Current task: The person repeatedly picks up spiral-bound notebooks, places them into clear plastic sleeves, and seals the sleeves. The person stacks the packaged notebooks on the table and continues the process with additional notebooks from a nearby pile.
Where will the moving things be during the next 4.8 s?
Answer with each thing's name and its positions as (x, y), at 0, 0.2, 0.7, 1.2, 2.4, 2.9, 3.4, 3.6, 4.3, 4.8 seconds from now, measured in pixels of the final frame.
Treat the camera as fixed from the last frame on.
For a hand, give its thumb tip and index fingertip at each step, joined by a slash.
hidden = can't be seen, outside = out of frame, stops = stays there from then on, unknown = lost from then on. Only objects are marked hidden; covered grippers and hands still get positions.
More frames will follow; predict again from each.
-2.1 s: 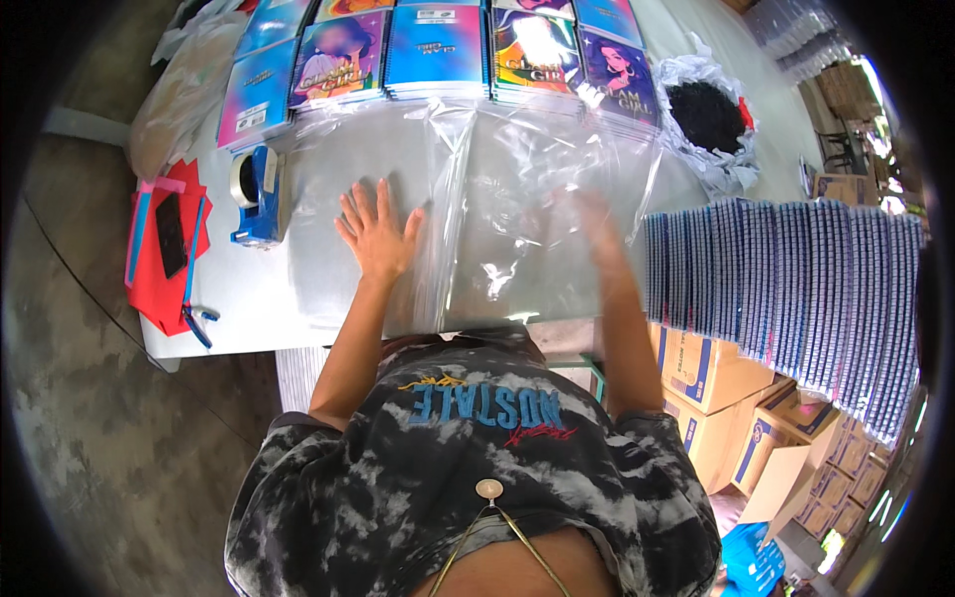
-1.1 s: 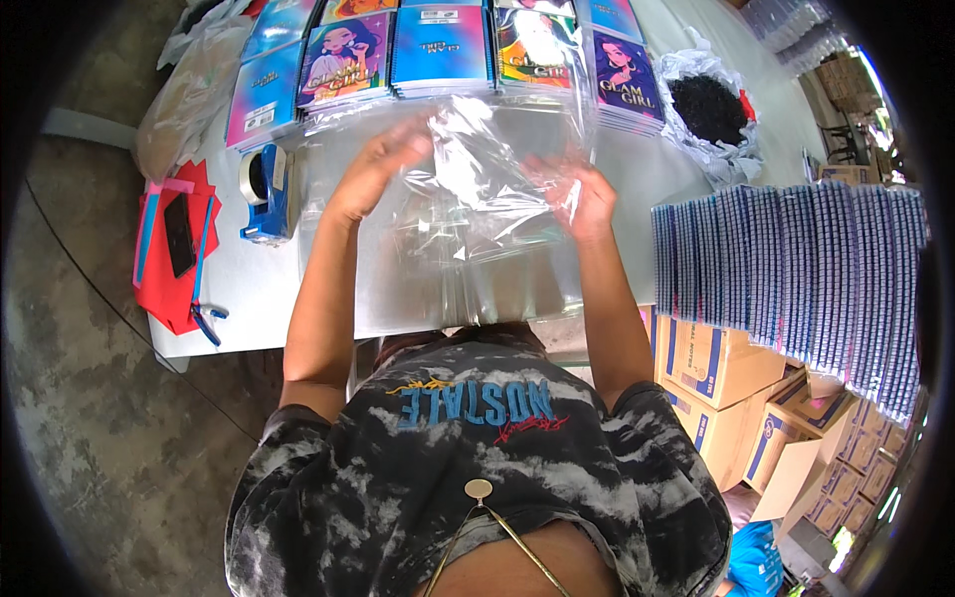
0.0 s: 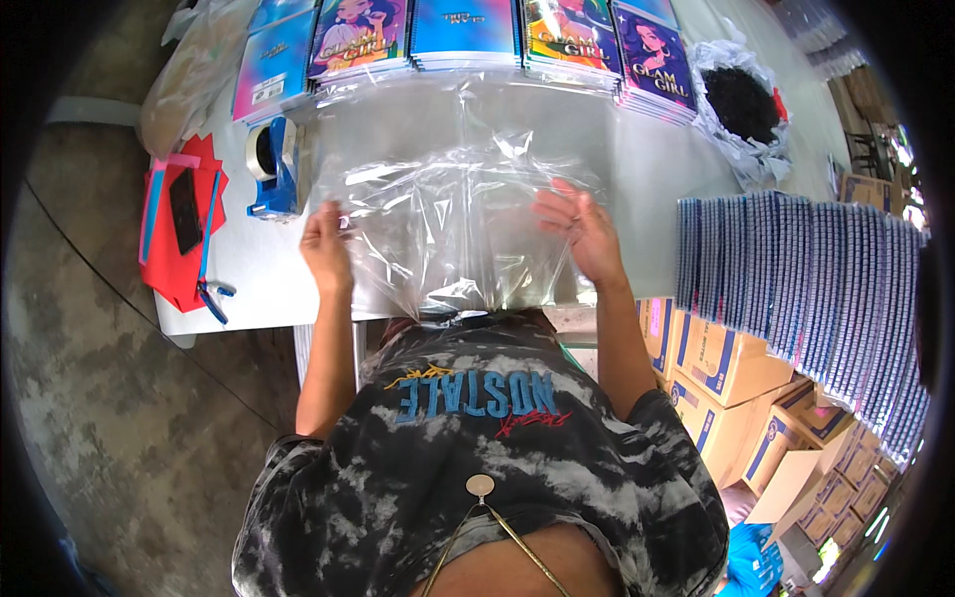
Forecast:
clear plastic wrapping sheet: (463, 224) (465, 206) (468, 203) (464, 203) (463, 182) stops
blue notebook with pink-haired girl cover: (273, 67) (273, 67) (273, 67) (273, 67) (273, 60) (435, 169) (437, 179) (437, 179) hidden hidden
dark purple notebook with blue back: (655, 60) (655, 60) (655, 60) (655, 60) (687, 30) (509, 160) (518, 143) stops
purple notebook with blue-haired girl cover: (360, 33) (360, 33) (360, 33) (360, 33) (360, 33) (360, 33) (354, 30) outside (439, 190) (436, 189)
rainbow Glam Girl notebook: (570, 33) (570, 33) (570, 33) (570, 33) (570, 33) (570, 33) (574, 31) (582, 27) (492, 160) (501, 173)
blue-pink spiral notebook: (464, 24) (464, 24) (464, 24) (464, 24) (464, 24) (464, 24) (464, 24) (464, 24) (464, 24) (459, 4)
left hand: (332, 205)/(344, 207) (294, 222)/(273, 219) (428, 233)/(388, 181) (425, 291)/(394, 228) (293, 91)/(276, 73) (391, 203)/(379, 210) (353, 39)/(303, 47) (281, 16)/(262, 25) (397, 191)/(383, 194) (457, 56)/(444, 22)
right hand: (575, 195)/(543, 186) (579, 197)/(562, 191) (594, 207)/(620, 178) (508, 312)/(510, 265) (704, 70)/(698, 68) (526, 198)/(536, 201) (531, 38)/(553, 28) (551, 45)/(562, 39) (527, 169)/(513, 166) (516, 68)/(529, 40)

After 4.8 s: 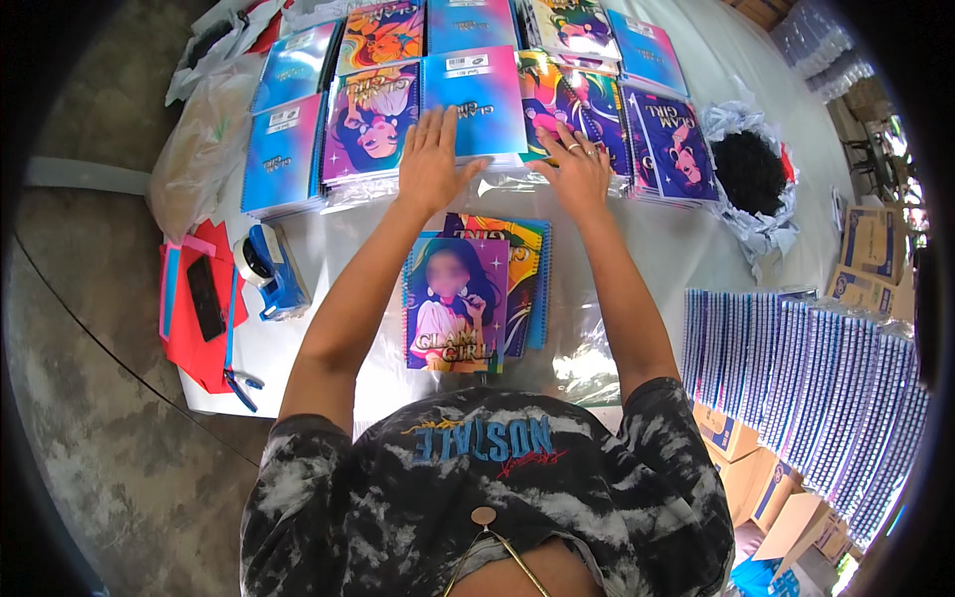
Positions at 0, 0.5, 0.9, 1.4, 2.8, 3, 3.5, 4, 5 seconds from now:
blue-pink spiral notebook: (473, 104) (469, 90) (475, 97) (464, 249) hidden hidden hidden hidden hidden
rainbow Glam Girl notebook: (567, 107) (565, 118) (573, 112) (580, 117) hidden (576, 127) stops
blue notebook with red cover: (295, 66) (295, 66) (295, 66) (295, 66) (462, 322) (418, 319) (418, 319) hidden hidden
green and purple Glam Girl notebook: (573, 27) (573, 27) (573, 27) (573, 27) (514, 131) (470, 285) (469, 287) hidden hidden
orange notebook with blue back: (382, 34) (382, 34) (382, 34) (382, 34) (382, 34) (382, 34) (402, 23) (441, 358) (425, 338)
blue notebook with green-haired girl cover: (648, 52) (648, 52) (648, 52) (648, 52) (648, 52) (648, 52) (646, 62) (487, 274) (484, 309)
blue-pink spiral notebook: (472, 24) (472, 24) (472, 24) (472, 24) (472, 24) (472, 24) (472, 24) (472, 24) (527, 136)
left hand: (472, 156)/(457, 118) (444, 125)/(425, 122) (454, 109)/(424, 109) (487, 345)/(452, 271) (393, 303)/(418, 275) (357, 114)/(356, 83) (381, 30)/(370, 30) (406, 336)/(391, 332) (406, 253)/(383, 213)
right hand: (531, 164)/(544, 131) (553, 151)/(571, 127) (577, 139)/(595, 117) (576, 145)/(595, 118) (580, 162)/(569, 165) (527, 268)/(547, 259) (584, 42)/(609, 41) (535, 303)/(545, 295) (607, 188)/(615, 160)

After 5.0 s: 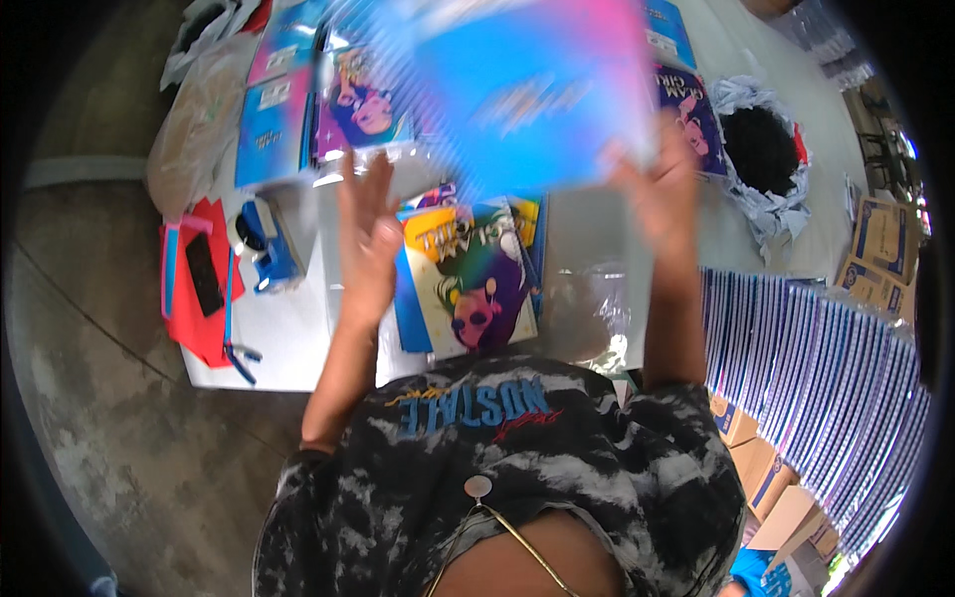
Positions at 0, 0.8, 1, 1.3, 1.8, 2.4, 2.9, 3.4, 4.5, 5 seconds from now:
blue-pink spiral notebook: (522, 97) (448, 306) hidden hidden hidden hidden hidden hidden hidden hidden
bundle of spiral notebooks: hidden (465, 294) (481, 338) (485, 321) (475, 259) (467, 239) (467, 239) (467, 239) (470, 250) (473, 249)
left hand: (388, 222)/(369, 179) (403, 339)/(384, 273) (449, 373)/(417, 271) (443, 354)/(417, 273) (459, 318)/(448, 286) (374, 230)/(355, 225) (345, 238)/(343, 231) (372, 270)/(371, 276) (434, 119)/(420, 109) (429, 215)/(406, 181)
right hand: (602, 156)/(613, 125) (511, 344)/(537, 262) (507, 375)/(555, 280) (518, 379)/(556, 290) (489, 314)/(516, 274) (588, 250)/(595, 245) (601, 243)/(608, 239) (610, 252)/(606, 256) (456, 265)/(473, 269) (463, 264)/(471, 266)

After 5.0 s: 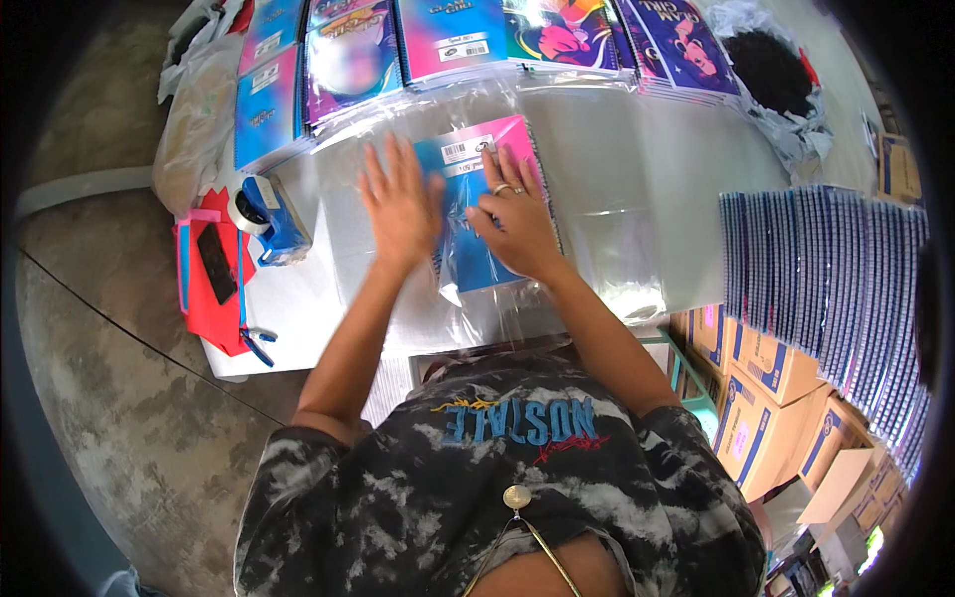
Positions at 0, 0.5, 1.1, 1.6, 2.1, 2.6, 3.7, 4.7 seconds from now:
clear plastic wrapping sheet: (480, 212) (475, 232) (458, 248) (456, 243) (478, 252) (443, 275) (434, 295) (388, 281)
bundle of spiral notebooks: (485, 203) (493, 205) (496, 199) (498, 199) (494, 200) (466, 183) stops
left hand: (430, 170)/(401, 139) (474, 208)/(453, 150) (269, 241)/(274, 249) (270, 273)/(284, 267) (458, 185)/(419, 180) (388, 232)/(377, 169) (452, 158)/(445, 121) (257, 263)/(266, 265)
right hand: (473, 215)/(483, 219) (469, 214)/(483, 217) (492, 227)/(491, 228) (495, 222)/(467, 155) (493, 223)/(471, 126) (509, 216)/(551, 125) (484, 204)/(458, 180) (482, 198)/(482, 209)

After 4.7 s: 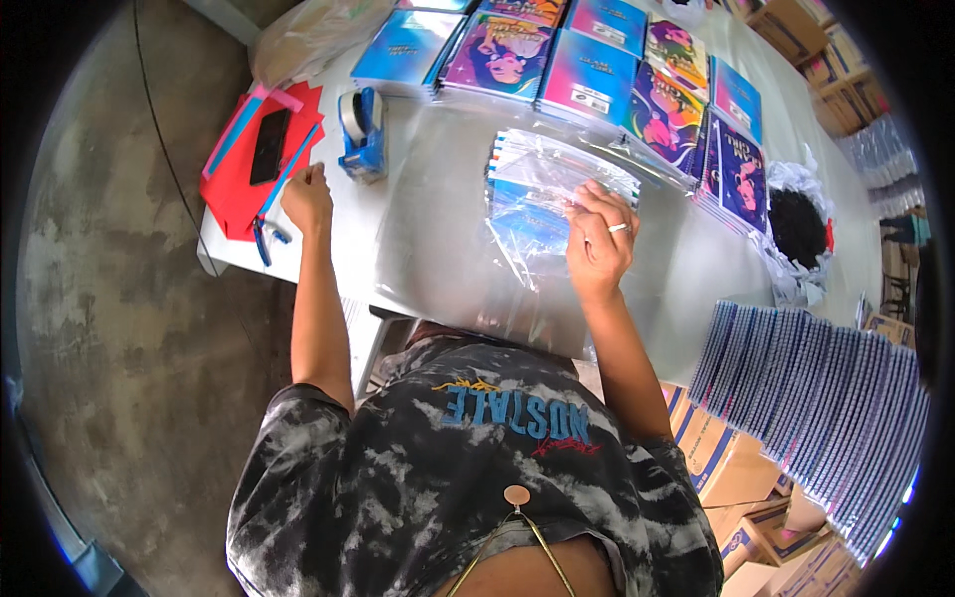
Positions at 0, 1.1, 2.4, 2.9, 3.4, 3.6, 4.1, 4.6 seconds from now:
clear plastic wrapping sheet: (549, 201) (531, 170) (556, 171) (548, 170) (551, 157) (546, 169) stops
bundle of spiral notebooks: (555, 191) (532, 163) (556, 176) (551, 176) (550, 162) (548, 169) stops
left hand: (322, 162)/(325, 171) (472, 189)/(494, 158) (549, 188)/(553, 161) (554, 93)/(558, 55) (542, 190)/(568, 190) (470, 194)/(475, 181) (342, 184)/(353, 181) (513, 241)/(512, 262)
right hand: (572, 206)/(571, 212) (597, 223)/(640, 168) (615, 186)/(655, 163) (549, 202)/(550, 167) (571, 185)/(580, 164) (565, 196)/(560, 197) (563, 196)/(562, 205) (563, 203)/(568, 174)

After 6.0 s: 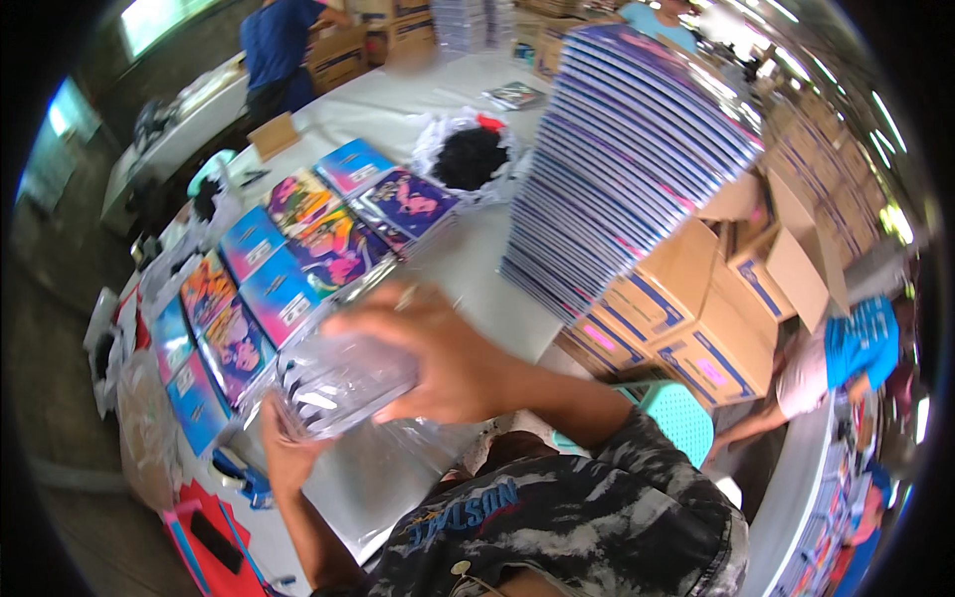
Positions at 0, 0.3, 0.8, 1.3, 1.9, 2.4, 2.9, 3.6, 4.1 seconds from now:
bundle of spiral notebooks: (346, 381) (672, 20) (690, 74) (731, 102) (690, 51) hidden hidden hidden hidden
tall stack of wrapped notebooks: (619, 172) (619, 172) (619, 172) (612, 188) (633, 105) (643, 102) (653, 98) (631, 100) (631, 100)
left hand: (324, 427)/(285, 388) (509, 2)/outside (605, 27)/outside (522, 276)/(497, 267) (588, 190)/(550, 189) (609, 147)/(578, 149) (598, 191)/(583, 189) (387, 480)/(357, 483) (295, 487)/(265, 511)
right hand: (388, 412)/(339, 325) (781, 103)/(823, 38) (706, 131)/(762, 85) (697, 107)/(760, 83) (702, 61)/(724, 42) (703, 46)/(715, 34) (699, 50)/(720, 34) (477, 358)/(461, 336) (449, 308)/(443, 292)

